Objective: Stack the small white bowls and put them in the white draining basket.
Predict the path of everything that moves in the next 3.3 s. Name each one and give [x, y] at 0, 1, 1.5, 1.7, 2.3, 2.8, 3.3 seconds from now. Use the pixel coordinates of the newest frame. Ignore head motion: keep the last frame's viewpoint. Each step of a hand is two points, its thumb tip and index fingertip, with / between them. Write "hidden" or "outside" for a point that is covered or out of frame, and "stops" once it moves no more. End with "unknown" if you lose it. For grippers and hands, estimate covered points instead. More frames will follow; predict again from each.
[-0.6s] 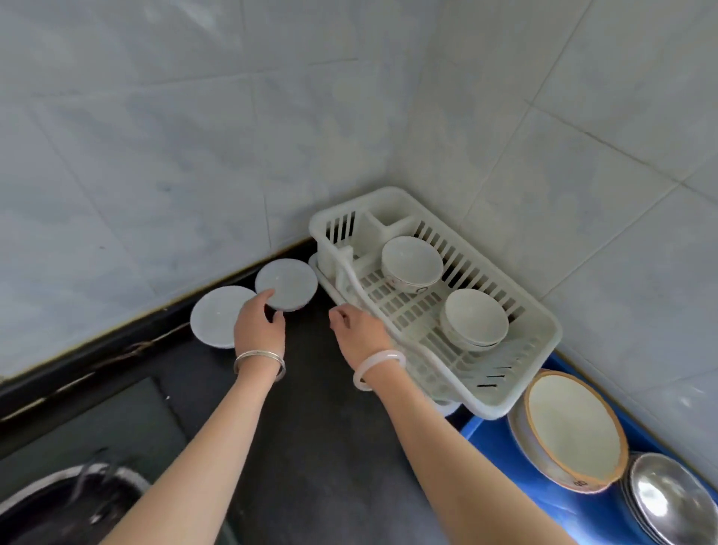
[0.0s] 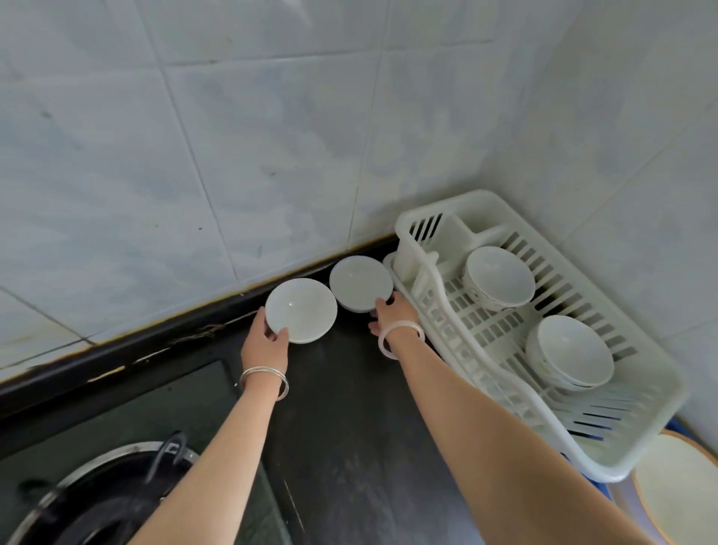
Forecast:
small white bowl: [301, 310] [303, 315] [316, 311] [368, 285] [520, 314] [505, 336] [503, 338]
small white bowl: [361, 283] [303, 306] [316, 303] [368, 277] [523, 308] [507, 330] [506, 333]
left hand: [283, 330]/[263, 306] [273, 316]/[273, 305] [282, 310]/[283, 299] [327, 275]/[332, 264] [475, 286]/[477, 291] [469, 307]/[472, 307] [478, 301]/[473, 304]
right hand: [377, 301]/[382, 299] [334, 301]/[332, 303] [346, 309]/[346, 292] [397, 287]/[400, 268] [541, 329]/[541, 320] [521, 356]/[519, 354] [526, 351]/[520, 360]

